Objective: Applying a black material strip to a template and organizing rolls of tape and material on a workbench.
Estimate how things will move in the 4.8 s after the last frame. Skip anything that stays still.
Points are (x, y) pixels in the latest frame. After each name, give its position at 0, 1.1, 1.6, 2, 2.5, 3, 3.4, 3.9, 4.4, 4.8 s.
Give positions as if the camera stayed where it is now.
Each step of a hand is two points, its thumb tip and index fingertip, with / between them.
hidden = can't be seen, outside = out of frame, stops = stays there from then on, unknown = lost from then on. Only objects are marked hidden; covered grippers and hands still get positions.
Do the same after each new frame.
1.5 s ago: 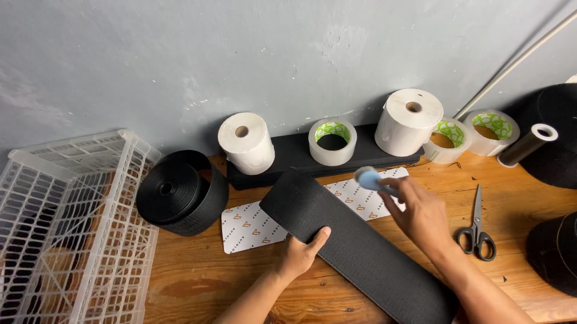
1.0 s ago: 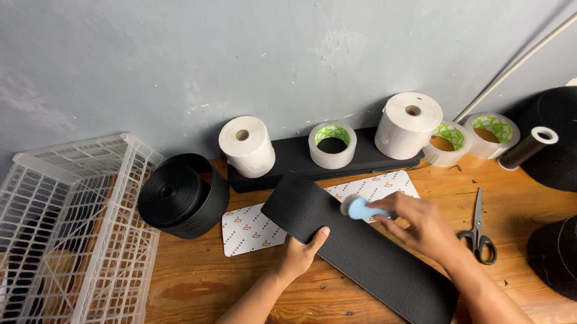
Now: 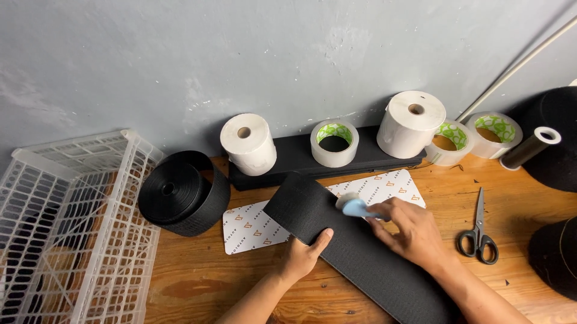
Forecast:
light blue brush: (379, 214) (384, 207) (387, 206) (381, 207) (382, 207) (385, 210) (391, 198) (391, 201) (462, 187) (472, 183)
left hand: (329, 233)/(329, 221) (330, 232)/(329, 232) (329, 233)/(328, 234) (328, 232)/(328, 234) (329, 234)/(327, 232) (330, 234)/(329, 237) (332, 236)/(332, 234) (332, 235)/(331, 237) (329, 232)/(328, 228) (329, 232)/(329, 231)
right hand: (369, 222)/(372, 211) (373, 211)/(380, 200) (375, 210)/(384, 197) (371, 210)/(376, 198) (371, 212)/(374, 200) (374, 215)/(375, 206) (380, 201)/(384, 193) (380, 204)/(389, 195) (451, 179)/(456, 180) (452, 176)/(456, 170)

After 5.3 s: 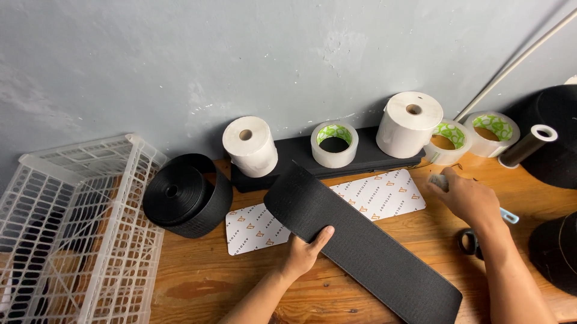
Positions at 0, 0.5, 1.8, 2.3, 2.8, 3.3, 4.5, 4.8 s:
wide black fabric strip: (360, 247) (357, 245) (312, 193) (346, 183) (363, 182) (366, 188) (361, 189) (364, 182)
left hand: (331, 231)/(331, 228) (329, 231)/(330, 229) (269, 196)/(260, 183) (239, 187)/(231, 181) (247, 185)/(235, 175) (243, 188)/(238, 186) (241, 187)/(227, 162) (242, 188)/(228, 165)
right hand: (424, 185)/(448, 186) (436, 194)/(446, 187) (394, 191)/(394, 181) (447, 178)/(473, 182) (468, 177)/(484, 180) (471, 182)/(468, 173) (470, 176)/(467, 164) (479, 173)/(479, 160)

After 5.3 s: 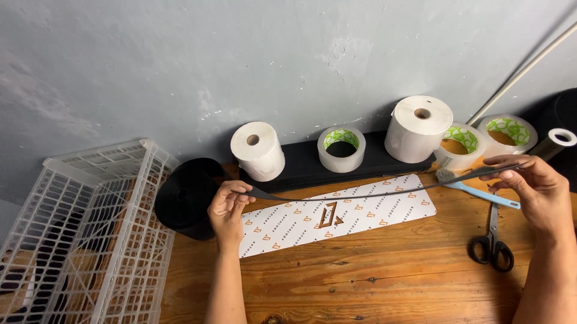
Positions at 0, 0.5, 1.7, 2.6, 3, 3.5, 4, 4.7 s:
wide black fabric strip: (379, 193) (370, 190) (367, 183) (309, 209) (305, 209) (307, 216) (329, 212) (339, 207)
left hand: (244, 193)/(244, 191) (255, 195)/(253, 184) (250, 187)/(249, 177) (325, 238)/(319, 201) (313, 225)/(308, 199) (324, 234)/(317, 205) (323, 230)/(314, 196) (324, 220)/(321, 200)
right hand: (503, 171)/(504, 175) (485, 184)/(483, 172) (488, 179)/(486, 170) (427, 193)/(422, 187) (421, 194)/(419, 191) (374, 235)/(368, 187) (393, 212)/(388, 202) (351, 221)/(352, 197)

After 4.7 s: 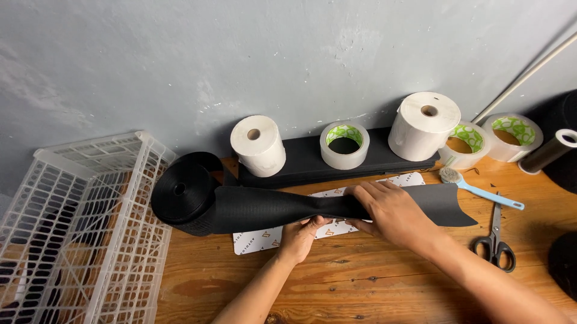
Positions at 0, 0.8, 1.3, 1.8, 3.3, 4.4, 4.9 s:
wide black fabric strip: (338, 206) (344, 197) (349, 197) (353, 195) (344, 199) (281, 185) (274, 181)
left hand: (322, 218)/(320, 198) (331, 203)/(326, 188) (303, 193)/(304, 182) (262, 179)/(265, 170) (321, 213)/(312, 174) (271, 187)/(265, 179) (259, 184)/(248, 199)
right hand: (350, 221)/(353, 196) (346, 206)/(348, 193) (356, 204)/(361, 197) (361, 202)/(368, 193) (353, 201)/(351, 197) (371, 196)/(377, 183) (392, 179)/(406, 180)

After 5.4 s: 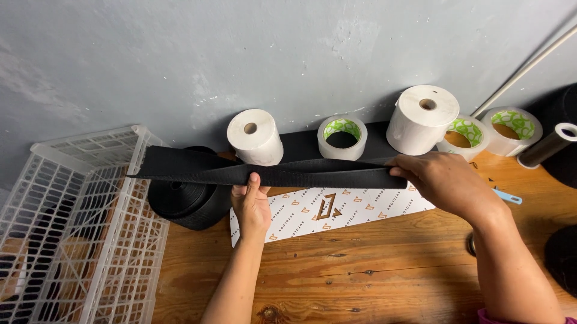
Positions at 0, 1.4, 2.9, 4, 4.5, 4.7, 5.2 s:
wide black fabric strip: (272, 175) (310, 187) (358, 193) (353, 191) (352, 202) (349, 202) (362, 202)
left hand: (255, 177)/(247, 189) (323, 203)/(320, 182) (257, 174)/(253, 162) (321, 205)/(315, 178) (323, 206)/(321, 199) (328, 206)/(325, 196) (294, 194)/(291, 188)
right hand: (398, 172)/(393, 168) (350, 195)/(355, 192) (379, 195)/(378, 184) (369, 195)/(366, 184) (336, 217)/(344, 194) (338, 208)/(344, 199) (351, 199)/(354, 195)

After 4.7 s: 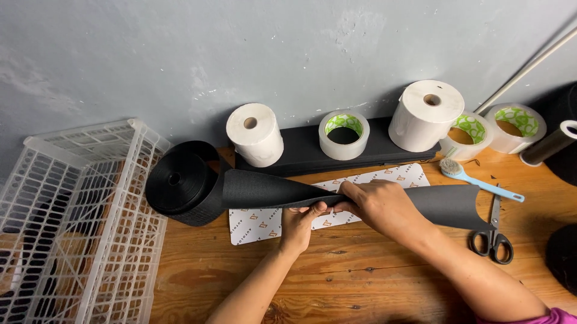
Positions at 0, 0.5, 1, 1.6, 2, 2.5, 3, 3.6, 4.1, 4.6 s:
wide black fabric strip: (350, 200) (363, 200) (372, 197) (371, 192) (347, 193) (332, 194) (295, 183) (266, 173) (274, 176) (288, 184)
left hand: (328, 203)/(325, 193) (294, 191)/(291, 184) (260, 168)/(258, 159) (290, 193)/(291, 161) (317, 199)/(310, 181) (338, 212)/(330, 179) (301, 195)/(296, 179) (283, 179)/(270, 155) (285, 193)/(280, 173) (304, 201)/(300, 188)
right hand: (339, 206)/(345, 197) (353, 197)/(355, 193) (360, 197)/(362, 190) (358, 192)/(361, 186) (349, 205)/(353, 190) (345, 198)/(351, 193) (349, 194)/(357, 191) (368, 194)/(368, 173) (383, 219)/(371, 161) (385, 178)/(380, 177)

